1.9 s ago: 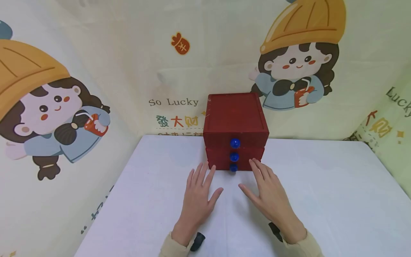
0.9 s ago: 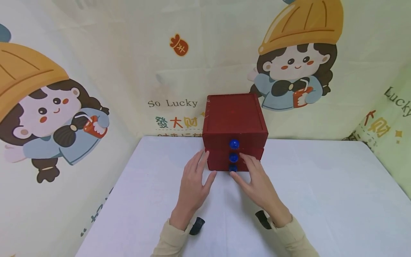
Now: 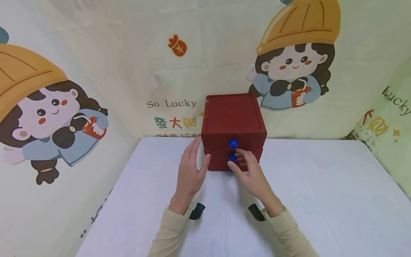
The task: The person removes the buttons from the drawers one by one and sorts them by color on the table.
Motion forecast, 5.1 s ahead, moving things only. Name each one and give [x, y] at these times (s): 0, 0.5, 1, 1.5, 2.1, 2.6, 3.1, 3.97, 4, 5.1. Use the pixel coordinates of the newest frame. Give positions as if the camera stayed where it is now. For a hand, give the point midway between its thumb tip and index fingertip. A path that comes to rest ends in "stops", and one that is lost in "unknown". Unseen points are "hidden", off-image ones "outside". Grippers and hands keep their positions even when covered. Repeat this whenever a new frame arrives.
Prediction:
red drawer with blue knob: [234, 141] [234, 141] [234, 141] [234, 141] [234, 141] [234, 142] [233, 142] [234, 144] [234, 144] [235, 151]
left hand: [204, 147] [204, 139] [205, 132] [205, 129] stops
right hand: [232, 159] [232, 156] [232, 153] [232, 152] [231, 151] [231, 150] [230, 148] [232, 153] [232, 153] [232, 161]

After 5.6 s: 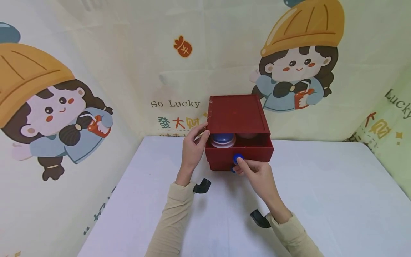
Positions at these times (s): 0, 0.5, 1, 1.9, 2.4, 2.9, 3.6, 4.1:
red drawer with blue knob: [239, 153] [240, 156] [240, 159] [240, 165] [242, 169] [241, 175] [243, 180] [243, 184]
right hand: [236, 165] [237, 170] [238, 172] [238, 178] [240, 182] [239, 188] [240, 193] [241, 198]

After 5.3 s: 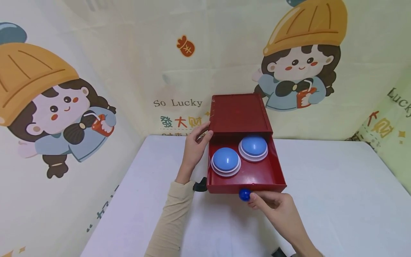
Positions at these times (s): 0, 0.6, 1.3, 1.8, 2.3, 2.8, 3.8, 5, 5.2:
right hand: [250, 198] [259, 193] [265, 181] [263, 172] [260, 160] [253, 154] [242, 147] [226, 156] [225, 157]

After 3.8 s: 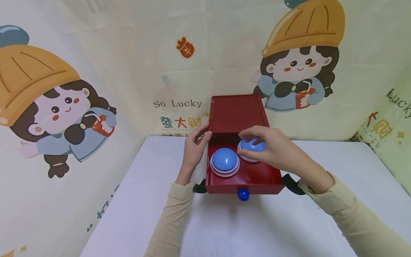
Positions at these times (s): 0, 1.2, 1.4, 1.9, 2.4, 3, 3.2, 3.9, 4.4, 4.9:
blue button with white base: [225, 161] [225, 161] [225, 161] [225, 161] [224, 162] [227, 159] [228, 158] [238, 153] [251, 153] [263, 149]
right hand: [240, 147] [225, 156] [223, 158] [223, 161] [223, 162] [225, 161] [226, 159] [238, 154] [252, 154] [264, 150]

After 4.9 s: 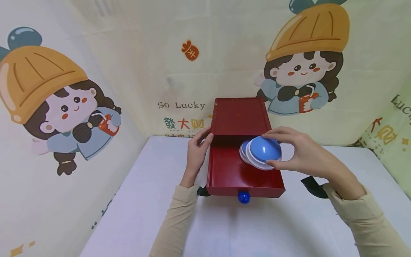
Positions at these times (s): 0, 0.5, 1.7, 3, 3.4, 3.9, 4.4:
blue button with white base: [264, 152] [279, 149] [299, 155] [288, 168] [287, 174] [286, 175] [287, 177]
right hand: [266, 153] [282, 150] [304, 154] [289, 170] [287, 174] [285, 175] [288, 169]

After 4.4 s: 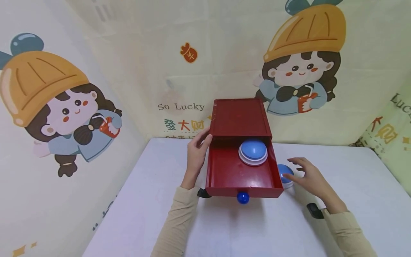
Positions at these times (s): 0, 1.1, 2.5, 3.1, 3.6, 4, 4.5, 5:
right hand: [288, 169] [282, 151] [254, 153] [250, 154] [247, 154] [247, 155] [245, 158] [246, 158]

